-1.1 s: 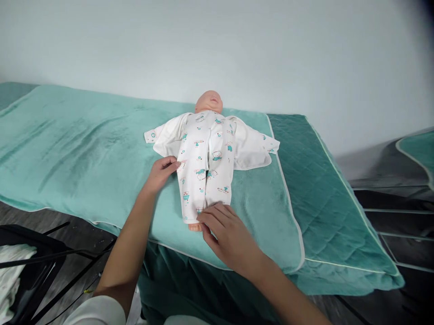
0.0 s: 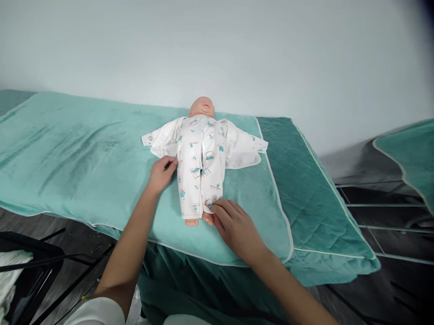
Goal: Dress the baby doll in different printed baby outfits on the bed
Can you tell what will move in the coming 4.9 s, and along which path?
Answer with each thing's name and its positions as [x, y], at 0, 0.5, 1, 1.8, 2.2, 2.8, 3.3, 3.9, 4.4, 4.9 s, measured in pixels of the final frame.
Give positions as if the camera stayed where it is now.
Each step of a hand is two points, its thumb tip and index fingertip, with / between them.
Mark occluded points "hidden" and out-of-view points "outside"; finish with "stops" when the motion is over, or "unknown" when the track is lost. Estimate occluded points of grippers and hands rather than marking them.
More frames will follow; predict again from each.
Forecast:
left hand: [176, 162]/[176, 166] [176, 162]/[176, 167] [178, 166]/[182, 161] [192, 165]/[191, 155] unknown
right hand: [215, 215]/[209, 212] [215, 224]/[207, 216] [228, 189]/[223, 187] [212, 166]/[209, 162] [209, 174]/[207, 169] [217, 180]/[214, 181] [226, 171]/[226, 176] [246, 143]/[250, 146] [223, 134]/[223, 137] [209, 119]/[214, 125]

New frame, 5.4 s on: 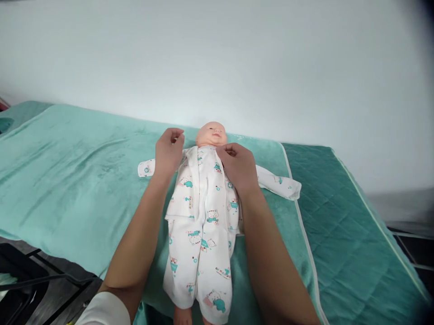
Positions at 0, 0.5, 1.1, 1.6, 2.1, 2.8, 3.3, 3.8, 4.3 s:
left hand: [185, 136]/[187, 136] [203, 148]/[207, 144] [209, 151]/[212, 150] [209, 151]/[213, 150] [209, 151]/[209, 152] [210, 150]/[207, 153] [210, 150]/[208, 153] [209, 150]/[208, 153] [209, 152]/[208, 156]
right hand: [216, 148]/[218, 154] [218, 153]/[216, 157] [218, 149]/[215, 152] [219, 150]/[216, 150] [218, 151]/[221, 150] [214, 157]/[217, 153] [213, 157]/[217, 153] stops

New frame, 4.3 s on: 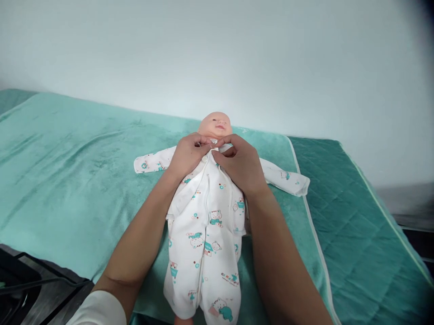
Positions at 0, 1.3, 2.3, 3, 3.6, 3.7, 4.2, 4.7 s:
left hand: [213, 144]/[212, 149] [213, 146]/[220, 145] [207, 152]/[213, 153] [212, 167]/[207, 168] [218, 169]/[216, 169] [219, 169]/[216, 170] [226, 173]/[215, 171] [217, 173]/[213, 171]
right hand: [216, 154]/[217, 149] [229, 148]/[221, 146] [228, 156]/[223, 153] [225, 170]/[227, 176] [221, 173]/[220, 168] [221, 174]/[221, 168] [214, 180]/[218, 170] [214, 182]/[218, 169]

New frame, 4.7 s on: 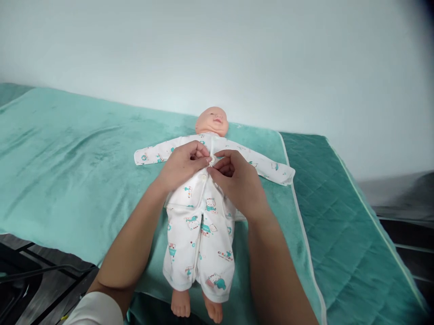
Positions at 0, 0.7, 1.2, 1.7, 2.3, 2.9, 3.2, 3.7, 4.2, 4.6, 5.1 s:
left hand: [213, 160]/[209, 159] [208, 181]/[201, 180] [215, 179]/[210, 179] [215, 180]/[209, 180] [214, 180]/[208, 179] [214, 181]/[206, 179] [216, 182]/[208, 176] [209, 180]/[205, 176] [209, 183]/[203, 177] [182, 141]/[182, 141] [171, 155]/[180, 138]
right hand: [210, 170]/[213, 158] [219, 183]/[229, 195] [214, 171]/[218, 185] [210, 171]/[214, 186] [210, 171]/[216, 187] [213, 168]/[215, 183] [214, 168]/[215, 180] [213, 168]/[215, 182] [208, 177]/[213, 179] [227, 166]/[224, 158] [199, 198]/[207, 215]

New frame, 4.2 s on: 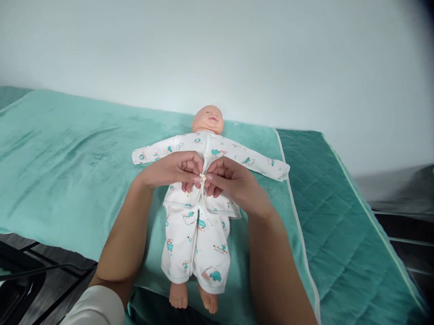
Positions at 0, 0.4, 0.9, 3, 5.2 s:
crumpled cream printed baby outfit: hidden hidden hidden outside [296, 234]
left hand: [204, 180]/[199, 174] [177, 140]/[178, 140] [168, 153]/[177, 137] outside unknown
right hand: [202, 174]/[208, 176] [220, 162]/[218, 155] [194, 194]/[202, 211] [240, 242]/[259, 204] [291, 232]/[314, 209]

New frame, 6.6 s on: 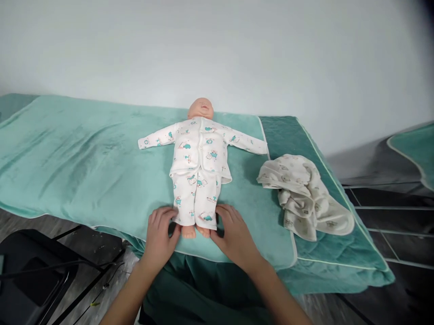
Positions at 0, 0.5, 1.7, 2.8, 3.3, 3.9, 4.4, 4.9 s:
left hand: [176, 222]/[178, 215] [170, 225]/[172, 225] [177, 173]/[181, 175] [192, 123]/[203, 120] [197, 126]/[204, 125] [199, 134]/[202, 134] [201, 140]/[203, 137] [199, 149]/[199, 150]
right hand: [212, 225]/[210, 214] [216, 234]/[211, 236] [210, 166]/[210, 168] [201, 122]/[204, 126] [208, 121]/[209, 120] [205, 131]/[205, 132] [208, 125]/[209, 129] [201, 140]/[201, 141]

